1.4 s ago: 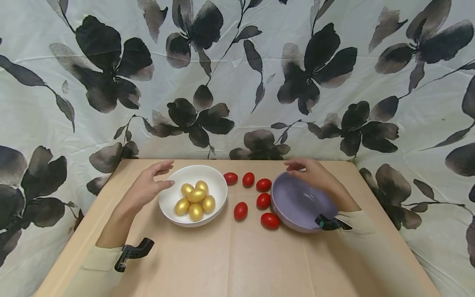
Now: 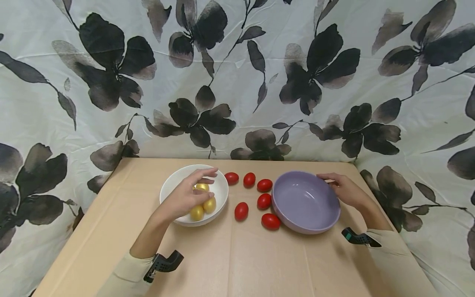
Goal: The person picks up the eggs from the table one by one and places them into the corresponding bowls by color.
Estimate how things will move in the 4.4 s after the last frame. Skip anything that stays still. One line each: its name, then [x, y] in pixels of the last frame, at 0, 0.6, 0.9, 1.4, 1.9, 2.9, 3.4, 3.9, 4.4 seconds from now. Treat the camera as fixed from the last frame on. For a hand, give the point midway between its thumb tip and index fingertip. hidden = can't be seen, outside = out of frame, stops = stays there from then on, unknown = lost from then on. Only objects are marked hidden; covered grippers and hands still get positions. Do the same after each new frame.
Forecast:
red egg: [241, 211] [241, 211] [241, 211] [241, 211] [242, 211] [246, 212] [247, 213] [252, 207] [261, 200]
left hand: [214, 183] [230, 192] [238, 197] [250, 205] [251, 210] [249, 212] [250, 212] [255, 207] [263, 199]

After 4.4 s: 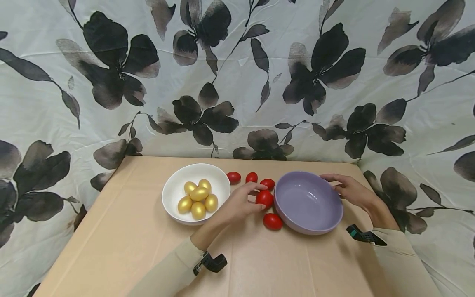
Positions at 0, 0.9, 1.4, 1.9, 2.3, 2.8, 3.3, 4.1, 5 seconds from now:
red egg: [264, 200] [285, 190] [291, 188] [296, 189] [301, 193] [299, 199] [296, 202] [291, 198] [291, 198]
left hand: [266, 198] [287, 190] [292, 188] [299, 190] [303, 194] [302, 202] [299, 203] [284, 186] [268, 200]

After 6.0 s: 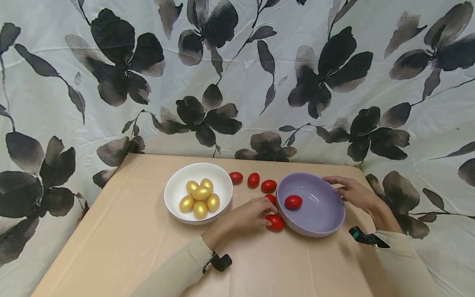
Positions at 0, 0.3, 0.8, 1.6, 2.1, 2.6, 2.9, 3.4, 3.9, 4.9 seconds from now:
red egg: [275, 223] [274, 222] [274, 222] [274, 223] [273, 224] [270, 220] [269, 218] [268, 212] [271, 206] [292, 201]
left hand: [274, 220] [275, 223] [274, 224] [275, 226] [275, 226] [272, 223] [272, 221] [270, 215] [273, 210] [292, 203]

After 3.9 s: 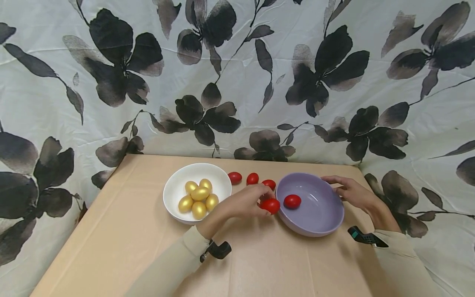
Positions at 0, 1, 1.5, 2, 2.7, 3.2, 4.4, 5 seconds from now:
red egg: [269, 205] [290, 200] [296, 200] [300, 200] [302, 202] [302, 207] [294, 208] [294, 208]
left hand: [272, 209] [291, 202] [297, 202] [302, 202] [303, 204] [303, 209] [294, 196] [278, 180]

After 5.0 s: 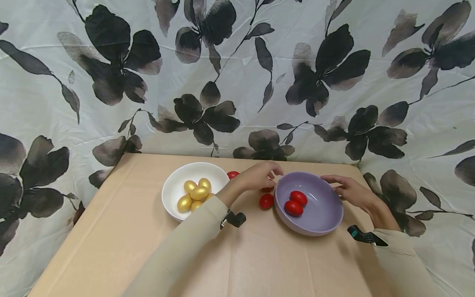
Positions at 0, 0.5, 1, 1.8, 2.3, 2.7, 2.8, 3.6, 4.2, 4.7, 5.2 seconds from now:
red egg: hidden hidden hidden [255, 180] [257, 173] [258, 172] [259, 171] [273, 179] [283, 191] [288, 197] [291, 200]
left hand: [278, 180] [265, 175] [259, 174] [256, 179] [257, 173] [259, 172] [260, 172] [275, 181] [285, 194] [289, 199] [293, 202]

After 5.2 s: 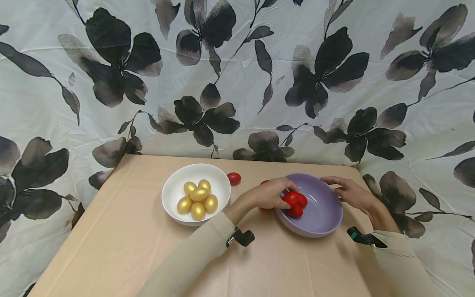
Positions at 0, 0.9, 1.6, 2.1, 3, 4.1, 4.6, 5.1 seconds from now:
red egg: [292, 199] [294, 201] [304, 205] stops
red egg: [234, 179] [234, 179] [234, 179] [234, 179] hidden hidden [247, 181] [256, 181]
left hand: [293, 201] [298, 203] [296, 207] [290, 196] [259, 174] [236, 183] [248, 184] [257, 182]

